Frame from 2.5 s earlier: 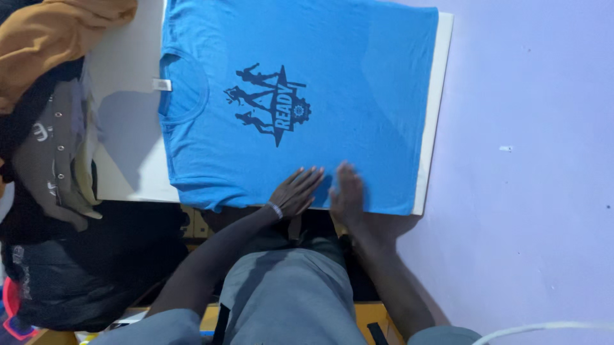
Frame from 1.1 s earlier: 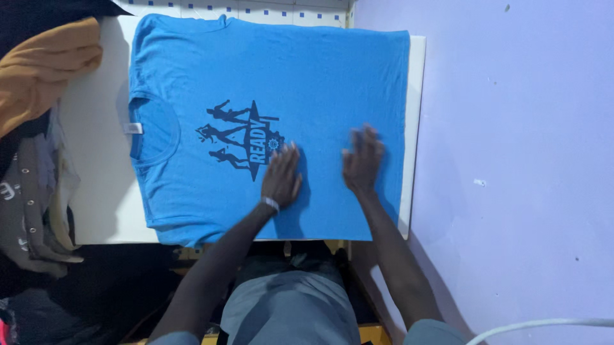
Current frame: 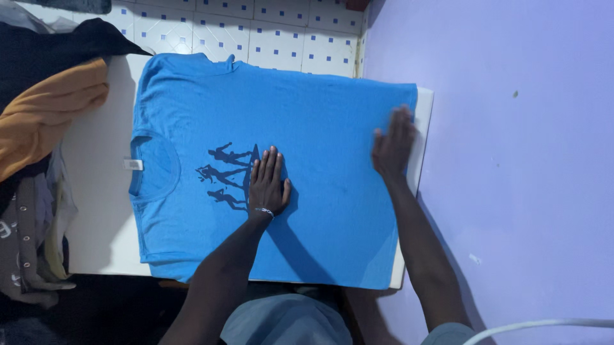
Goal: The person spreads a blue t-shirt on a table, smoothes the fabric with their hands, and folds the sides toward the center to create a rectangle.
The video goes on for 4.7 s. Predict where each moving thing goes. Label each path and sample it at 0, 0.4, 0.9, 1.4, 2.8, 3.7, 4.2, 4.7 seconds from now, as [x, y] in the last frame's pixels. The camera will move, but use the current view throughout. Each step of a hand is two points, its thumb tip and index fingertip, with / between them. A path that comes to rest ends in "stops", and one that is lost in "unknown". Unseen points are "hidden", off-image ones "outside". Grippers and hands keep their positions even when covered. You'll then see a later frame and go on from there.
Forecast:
blue t-shirt: [273, 172] [271, 172] [271, 169] [271, 172] [275, 175] [282, 173] [284, 174] [287, 180]
left hand: [286, 179]/[277, 152] [285, 180]/[276, 152] [285, 178]/[275, 150] [284, 180]/[275, 152] [307, 170]/[297, 140] [182, 116]/[155, 98] [150, 143]/[124, 130] [154, 141]/[155, 149]
right hand: [377, 129]/[396, 109] [383, 109]/[401, 89] [340, 95]/[353, 78] [353, 85]/[364, 82] [369, 139]/[388, 120] [374, 139]/[392, 119] stops

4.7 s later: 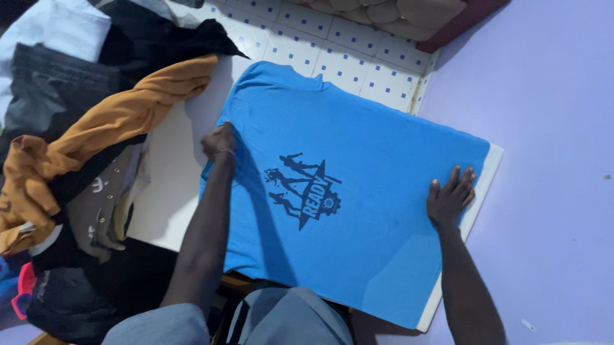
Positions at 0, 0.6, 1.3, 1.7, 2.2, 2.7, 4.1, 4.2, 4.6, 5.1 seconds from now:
left hand: [227, 123]/[224, 130] [269, 127]/[267, 119] [246, 91]/[239, 77] [243, 81]/[243, 80] [272, 109]/[255, 82] [297, 140]/[282, 110] [306, 178]/[291, 151] [326, 186]/[315, 158] [311, 194]/[299, 168] [212, 210]/[192, 201]
right hand: [435, 183]/[458, 169] [434, 185]/[457, 171] [434, 185]/[457, 172] [434, 185]/[457, 172] [434, 187]/[457, 174] [435, 187]/[457, 174] [434, 187]/[457, 174] [433, 185]/[457, 174] [333, 177]/[340, 153] [323, 177]/[328, 152]

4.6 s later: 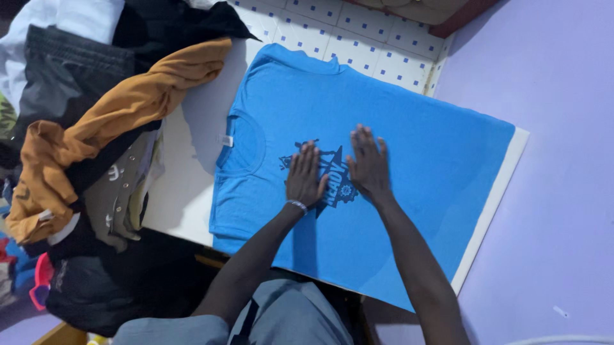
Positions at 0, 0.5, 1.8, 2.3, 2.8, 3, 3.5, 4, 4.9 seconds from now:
left hand: [327, 175]/[315, 148] [226, 192]/[207, 183] [256, 196]/[247, 183] [249, 200]/[225, 182] [268, 194]/[253, 172] [262, 200]/[253, 175] [248, 210]/[241, 183] [260, 212]/[248, 184] [327, 266]/[342, 252]
right hand: [350, 156]/[357, 132] [339, 157]/[344, 131] [339, 155]/[345, 129] [340, 152]/[345, 126] [340, 154]/[346, 128] [339, 155]/[346, 129] [299, 178]/[288, 156] [331, 289]/[313, 270] [335, 181]/[348, 160]

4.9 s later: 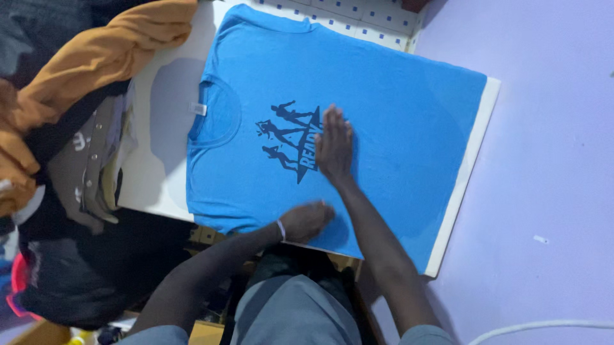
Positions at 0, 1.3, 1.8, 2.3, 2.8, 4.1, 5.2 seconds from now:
left hand: [318, 228]/[332, 212] [377, 255]/[396, 237] [332, 184]/[331, 158] stops
right hand: [319, 136]/[329, 112] [419, 209]/[436, 196] [342, 187]/[357, 167] [401, 215]/[422, 204] [387, 232]/[410, 219] [357, 172]/[375, 151] [442, 130]/[470, 118]

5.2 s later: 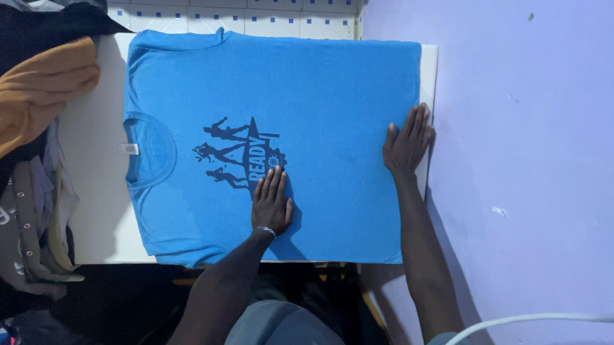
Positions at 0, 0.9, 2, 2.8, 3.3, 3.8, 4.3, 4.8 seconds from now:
right hand: [388, 124]/[413, 106] [381, 71]/[402, 49] [401, 46]/[413, 43] [367, 63]/[394, 37] [312, 123]/[331, 97] [385, 147]/[409, 129] [337, 191]/[358, 171] [359, 212]/[379, 194]

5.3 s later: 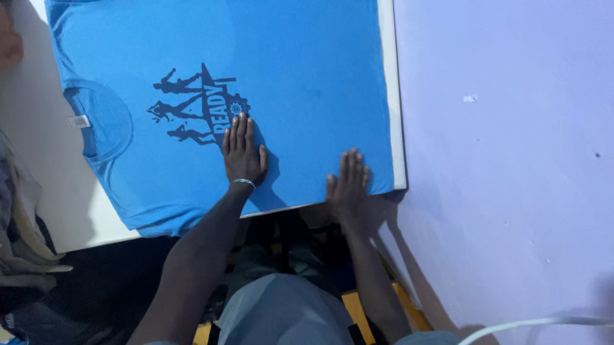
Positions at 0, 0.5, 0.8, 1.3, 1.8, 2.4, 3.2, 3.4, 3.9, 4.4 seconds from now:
blue t-shirt: [232, 98] [229, 93] [225, 90] [224, 92] [220, 89] [231, 94] [230, 91] [231, 92] [236, 92] [235, 104]
left hand: [260, 145]/[246, 116] [266, 145]/[247, 117] [298, 180]/[292, 148] [304, 203]/[308, 171] [299, 201]/[304, 169] [238, 160]/[214, 137] [134, 176]/[94, 163] [134, 175]/[94, 164] [144, 181]/[106, 171] [150, 234]/[134, 233]
right hand: [329, 173]/[345, 152] [385, 184]/[392, 185] [387, 183]/[393, 182] [349, 169]/[366, 158] [355, 162]/[376, 142] [355, 164]/[376, 143] [356, 166]/[377, 143] [359, 165]/[379, 143] [351, 165]/[371, 144] [212, 231]/[216, 222]

